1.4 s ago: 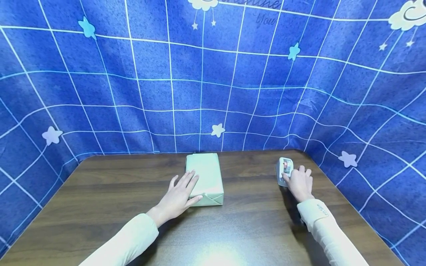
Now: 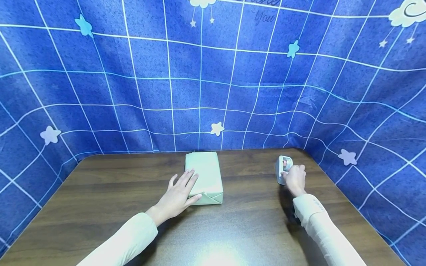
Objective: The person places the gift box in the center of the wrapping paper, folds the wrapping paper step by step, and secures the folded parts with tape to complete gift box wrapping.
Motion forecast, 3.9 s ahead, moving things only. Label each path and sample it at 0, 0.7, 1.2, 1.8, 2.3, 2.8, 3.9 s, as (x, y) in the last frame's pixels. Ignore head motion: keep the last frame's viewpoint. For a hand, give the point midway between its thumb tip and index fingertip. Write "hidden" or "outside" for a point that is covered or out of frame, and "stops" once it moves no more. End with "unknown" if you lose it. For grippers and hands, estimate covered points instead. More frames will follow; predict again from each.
right hand: (283, 173) (289, 175) (288, 178) (286, 180) (286, 181) (287, 182) (286, 173)

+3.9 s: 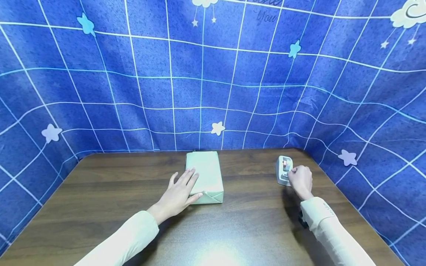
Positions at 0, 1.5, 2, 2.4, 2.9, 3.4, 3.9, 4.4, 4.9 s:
small piece of clear tape: (289, 175) (232, 181) (220, 184) (211, 193) (206, 194) stops
right hand: (287, 173) (229, 177) (217, 183) (209, 192) (203, 194) (203, 191) (202, 191) (201, 191) (204, 189)

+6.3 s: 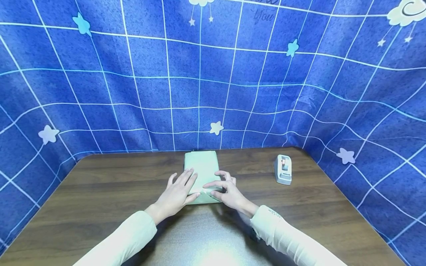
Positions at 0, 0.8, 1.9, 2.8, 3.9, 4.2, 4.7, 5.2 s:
right hand: (203, 190) (206, 176) (212, 170) (211, 170) (218, 177) (218, 178) (217, 168) (217, 166)

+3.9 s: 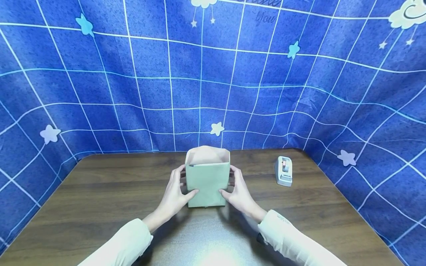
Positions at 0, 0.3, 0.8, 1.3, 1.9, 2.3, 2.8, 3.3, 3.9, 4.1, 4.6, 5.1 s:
left hand: (187, 177) (188, 177) (188, 167) stops
right hand: (219, 178) (218, 179) (218, 169) (218, 167) (219, 165) (219, 165) (219, 164) (219, 164) (218, 165) (218, 165) (219, 166) (219, 169)

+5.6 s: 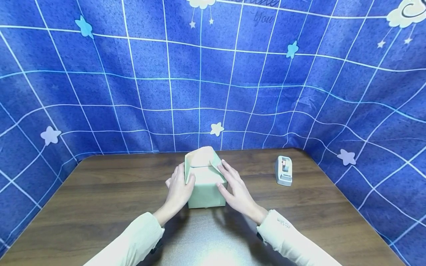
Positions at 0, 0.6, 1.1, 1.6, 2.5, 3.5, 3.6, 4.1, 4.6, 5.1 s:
right hand: (213, 174) (213, 171) (213, 163) (212, 165) (214, 164) (218, 169) stops

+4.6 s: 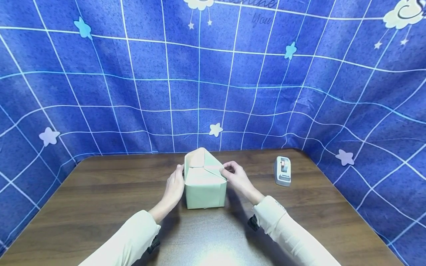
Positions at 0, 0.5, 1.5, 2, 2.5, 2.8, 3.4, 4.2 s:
left hand: (179, 165) (187, 166) (192, 168) (192, 168) (191, 167) (190, 167) (190, 166) (192, 164)

